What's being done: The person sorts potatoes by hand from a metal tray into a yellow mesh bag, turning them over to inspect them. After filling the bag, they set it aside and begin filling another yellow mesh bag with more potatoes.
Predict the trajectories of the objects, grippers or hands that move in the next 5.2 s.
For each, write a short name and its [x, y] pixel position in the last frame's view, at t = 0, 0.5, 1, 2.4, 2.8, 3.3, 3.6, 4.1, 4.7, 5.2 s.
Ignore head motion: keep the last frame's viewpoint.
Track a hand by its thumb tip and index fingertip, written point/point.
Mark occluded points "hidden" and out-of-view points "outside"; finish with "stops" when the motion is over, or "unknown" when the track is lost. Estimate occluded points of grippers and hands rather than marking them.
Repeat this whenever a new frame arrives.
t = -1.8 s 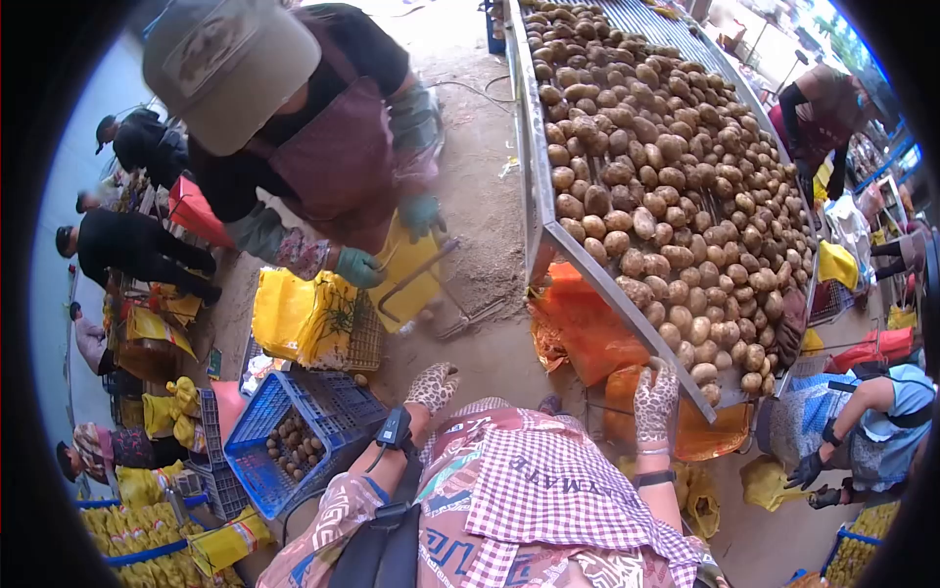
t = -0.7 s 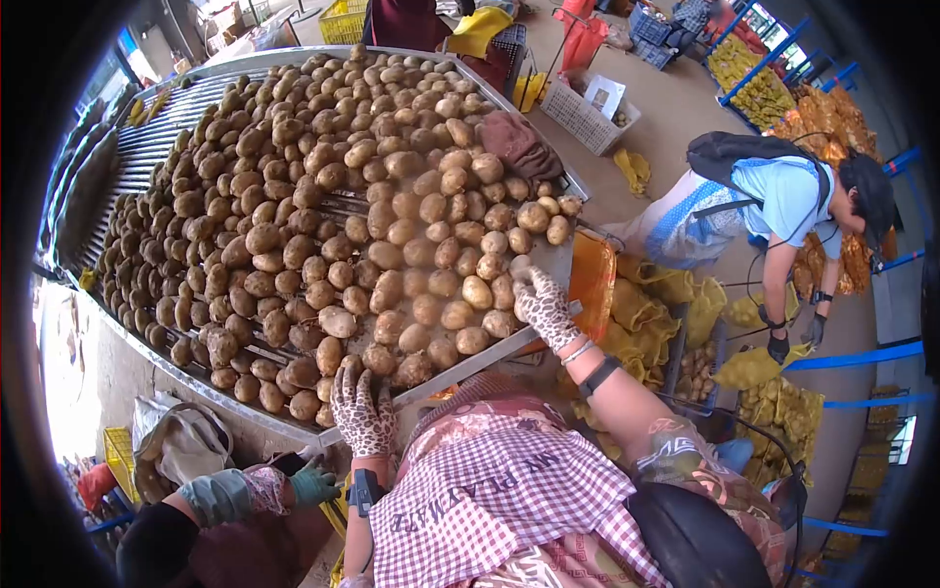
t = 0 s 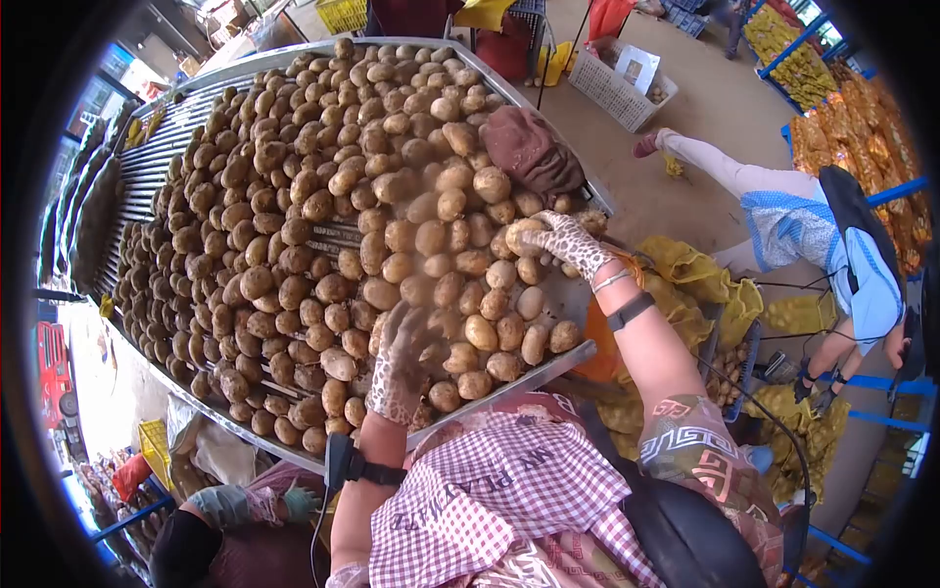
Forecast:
round smooth potato: hidden [424, 352] [416, 407] [324, 542] [326, 508] hidden hidden hidden hidden hidden
round muddy potato: [492, 184] [486, 182] [454, 270] [314, 517] hidden hidden hidden hidden hidden hidden
pale oval potato: hidden hidden hidden hidden hidden hidden hidden hidden [572, 262] [460, 342]
left hand: [408, 326]/[408, 303] [398, 318]/[420, 318] [385, 374]/[415, 338] [303, 534]/[305, 524] [322, 527]/[329, 519] [352, 472]/[322, 450] [399, 446]/[377, 414] [439, 403]/[433, 358] [506, 314]/[503, 285] [424, 342]/[446, 315]
right hand: [522, 237]/[526, 220] [478, 201]/[473, 170] [444, 282]/[422, 271] [404, 427]/[391, 410] [404, 426]/[393, 408] [405, 430]/[390, 408] [411, 427]/[392, 417] [498, 375]/[490, 353] [601, 249]/[565, 246] [470, 368]/[456, 316]

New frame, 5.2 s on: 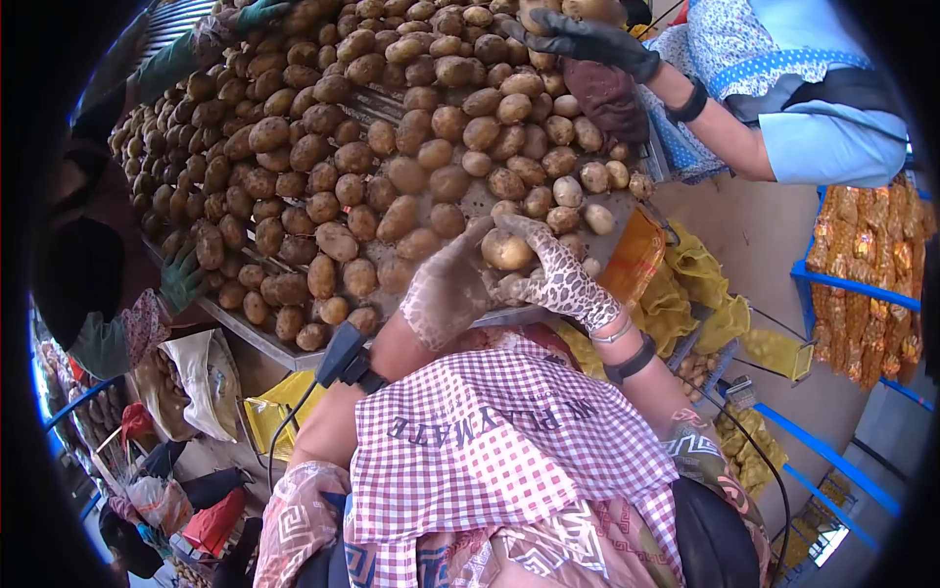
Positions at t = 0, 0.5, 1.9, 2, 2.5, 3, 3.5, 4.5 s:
pale oval potato: [507, 248] [469, 266] hidden hidden hidden hidden hidden hidden
small round potato: hidden hidden hidden hidden hidden hidden [324, 248] [332, 329]
left hand: [477, 234]/[503, 214] [457, 292]/[453, 233] [176, 455]/[174, 438] [177, 433]/[179, 416] [339, 343]/[322, 304] [426, 295]/[419, 252] [340, 282]/[320, 252] [309, 288]/[323, 297]
right hand: [503, 281]/[505, 220] [465, 306]/[471, 230] [351, 327]/[334, 288] [358, 329]/[339, 294] [450, 296]/[436, 278] [510, 214]/[508, 192] [433, 203]/[441, 165] [455, 180]/[454, 142]

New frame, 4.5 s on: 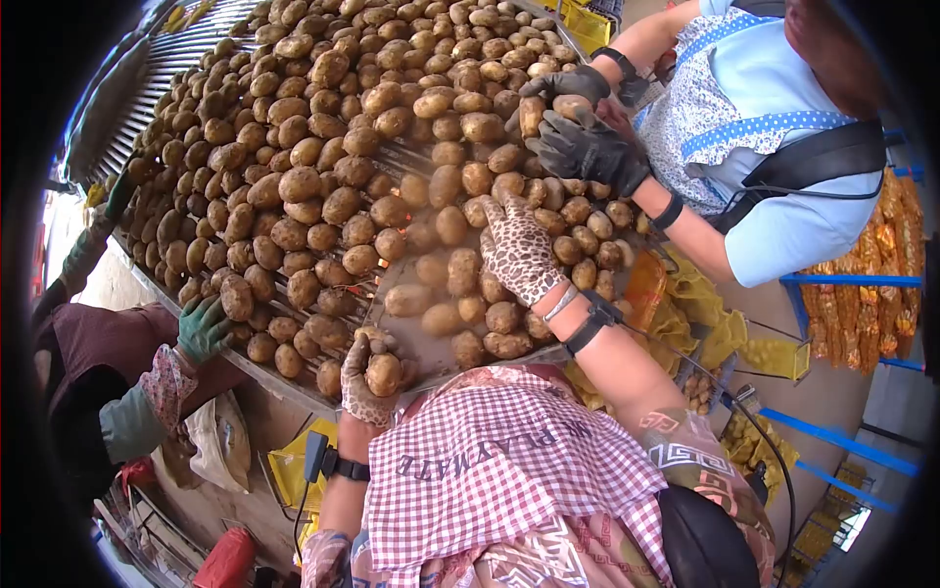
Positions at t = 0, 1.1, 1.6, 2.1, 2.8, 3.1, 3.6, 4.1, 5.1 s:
yellow mesh bag on wire stand: [298, 467] [298, 467] [298, 467] [298, 467] [295, 483] [299, 487] [305, 482] [302, 477] [306, 466]
small round potato: [383, 375] [364, 440] [316, 460] [295, 489] hidden hidden hidden hidden hidden
round tan potato: [480, 212] [350, 400] [284, 446] [293, 473] hidden hidden hidden hidden hidden
round brown potato: hidden [333, 277] [285, 435] [311, 489] hidden hidden hidden hidden [294, 558]
left hand: [356, 337]/[373, 345] [321, 404]/[355, 376] [270, 458]/[277, 417] [286, 500]/[289, 485] [272, 508]/[267, 503] [324, 528]/[317, 534] [327, 512]/[322, 509] [324, 511]/[322, 505] [297, 575]/[287, 546]
right hand: [491, 233]/[489, 198] [350, 295]/[327, 259] [288, 447]/[266, 409] [305, 431]/[293, 417] [407, 350]/[397, 342] [338, 405]/[325, 401] [317, 473]/[314, 464] unknown

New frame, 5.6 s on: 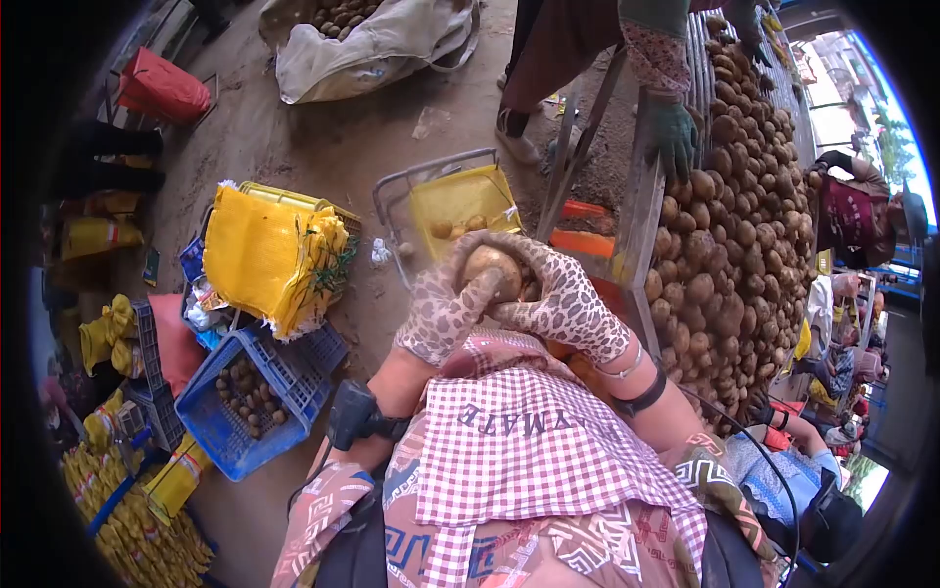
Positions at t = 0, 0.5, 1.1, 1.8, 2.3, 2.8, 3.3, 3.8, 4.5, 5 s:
round brown potato: [491, 273] [469, 265] [471, 222] hidden hidden hidden hidden hidden hidden hidden
large long potato: hidden hidden hidden [738, 322] [729, 356] [728, 333] [713, 333] [695, 332] [648, 285] [464, 225]
round tan potato: hidden hidden hidden hidden hidden [747, 316] [743, 337] [713, 344] [673, 297] hidden
light brown potato: hidden hidden hidden hidden hidden hidden hidden [762, 315] [705, 287] [508, 212]
left hand: [497, 276]/[486, 238] [449, 246]/[460, 227] [459, 230]/[460, 217] [675, 317]/[700, 291] [730, 338]/[724, 336] [736, 318]/[729, 322] [729, 295]/[729, 317] [708, 296]/[713, 312] [640, 242]/[673, 258] [440, 189]/[472, 191]
right hand: [492, 314]/[493, 240] [478, 267]/[472, 227] [602, 333]/[603, 322] [731, 329]/[750, 307] [747, 363]/[744, 342] [741, 318]/[756, 310] [753, 345]/[744, 323] [752, 321]/[770, 309] [729, 278]/[693, 274] [517, 206]/[502, 192]

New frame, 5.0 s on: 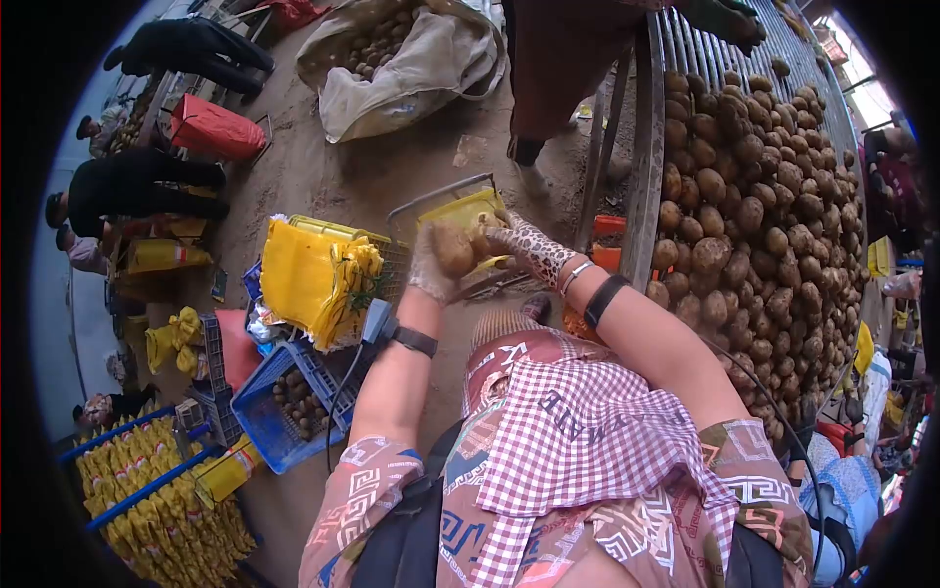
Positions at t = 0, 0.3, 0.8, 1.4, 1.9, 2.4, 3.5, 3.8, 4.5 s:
large muddy potato: hidden hidden hidden hidden [765, 356] [770, 356] [760, 371] [747, 351] [727, 331]
small brown potato: hidden hidden hidden hidden hidden hidden [703, 353] [710, 386] [688, 372]
left hand: [426, 220]/[458, 218] [447, 227]/[457, 226] [511, 231]/[516, 226] [693, 340]/[731, 317] [722, 393]/[736, 377] [716, 323]/[740, 297] [734, 332]/[732, 327] [744, 373]/[748, 332] [701, 351]/[718, 307]
right hand: [484, 229]/[483, 217] [505, 240]/[503, 240] [696, 336]/[712, 318] [723, 401]/[736, 386] [762, 356]/[777, 349] [788, 365]/[775, 340] [766, 380]/[772, 350] [750, 361]/[767, 343] [735, 335]/[750, 324]

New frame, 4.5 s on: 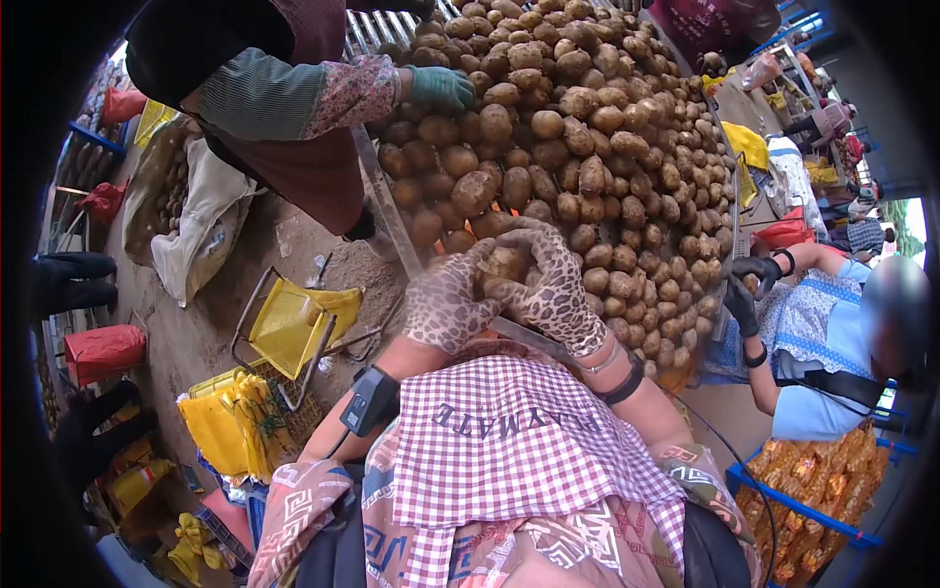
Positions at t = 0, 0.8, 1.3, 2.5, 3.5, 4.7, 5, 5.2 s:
large muddy potato: [504, 265] [440, 285] [298, 323] hidden hidden hidden hidden hidden
small brown potato: [483, 336] [428, 347] [292, 346] hidden hidden hidden hidden hidden
round brown potato: hidden hidden [463, 198] [405, 327] [294, 315] hidden hidden hidden
small oval potato: hidden hidden hidden hidden hidden [521, 298] [516, 281] [495, 292]
left hand: [499, 299]/[489, 245] [421, 297]/[445, 278] [277, 323]/[286, 319] [396, 288]/[423, 279] [273, 320]/[284, 312] [530, 274]/[525, 265] [515, 246]/[524, 256] [512, 250]/[521, 256]
right hand: [502, 266]/[512, 244] [472, 263]/[473, 245] [480, 218]/[470, 172] [482, 230]/[486, 206] [501, 296]/[486, 267] [581, 185]/[592, 164] [567, 263]/[561, 245] [593, 222]/[602, 200]

